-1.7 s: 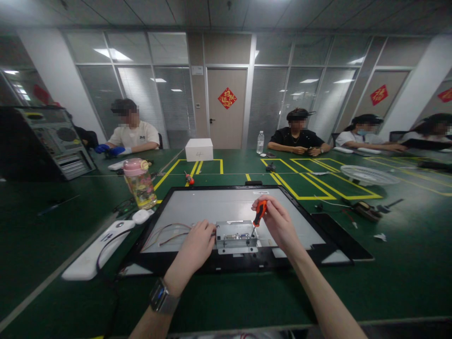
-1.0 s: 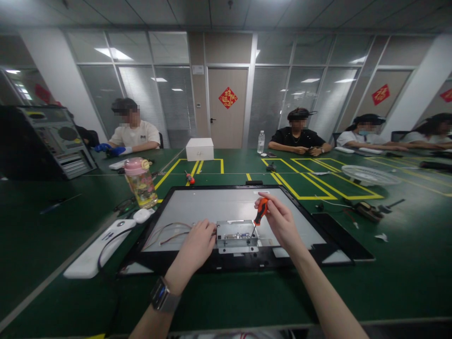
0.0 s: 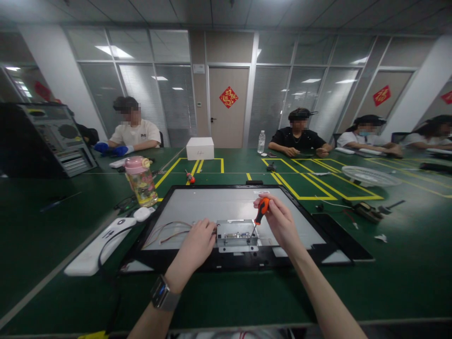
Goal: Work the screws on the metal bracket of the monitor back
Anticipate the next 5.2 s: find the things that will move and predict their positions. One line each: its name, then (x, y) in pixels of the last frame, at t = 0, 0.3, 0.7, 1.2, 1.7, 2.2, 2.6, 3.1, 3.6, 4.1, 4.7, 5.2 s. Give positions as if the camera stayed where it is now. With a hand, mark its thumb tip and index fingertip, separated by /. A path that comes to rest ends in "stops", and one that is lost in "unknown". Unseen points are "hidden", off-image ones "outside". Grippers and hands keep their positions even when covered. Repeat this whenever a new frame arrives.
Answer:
right hand: (270, 200)/(260, 197) (266, 203)/(260, 197) (267, 203)/(260, 199) (268, 203)/(261, 200) (262, 203)/(261, 198) (266, 201)/(261, 195) (267, 202)/(261, 197) (268, 201)/(260, 193) (267, 202)/(260, 194) (262, 205)/(261, 200) (265, 204)/(261, 199) (268, 201)/(261, 197)

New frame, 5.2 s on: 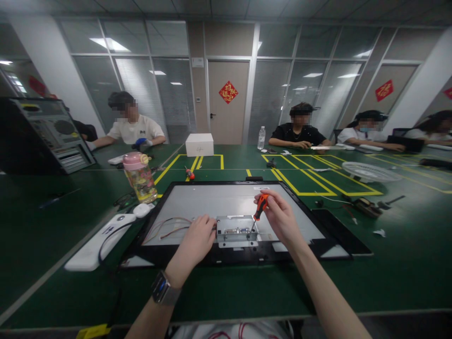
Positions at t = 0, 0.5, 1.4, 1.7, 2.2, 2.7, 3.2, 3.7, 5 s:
right hand: (268, 196)/(261, 193) (267, 197)/(261, 193) (261, 200)/(258, 191) (259, 201)/(259, 191) (259, 200)/(260, 192) (266, 198)/(258, 190) stops

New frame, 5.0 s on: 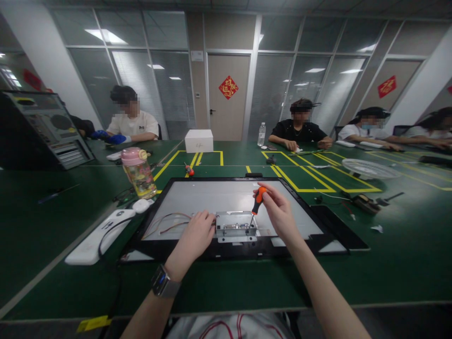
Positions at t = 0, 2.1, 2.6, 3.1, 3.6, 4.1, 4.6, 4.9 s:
left hand: (212, 226)/(215, 223) (182, 221)/(220, 218) (209, 219)/(214, 212) (210, 221)/(218, 214) stops

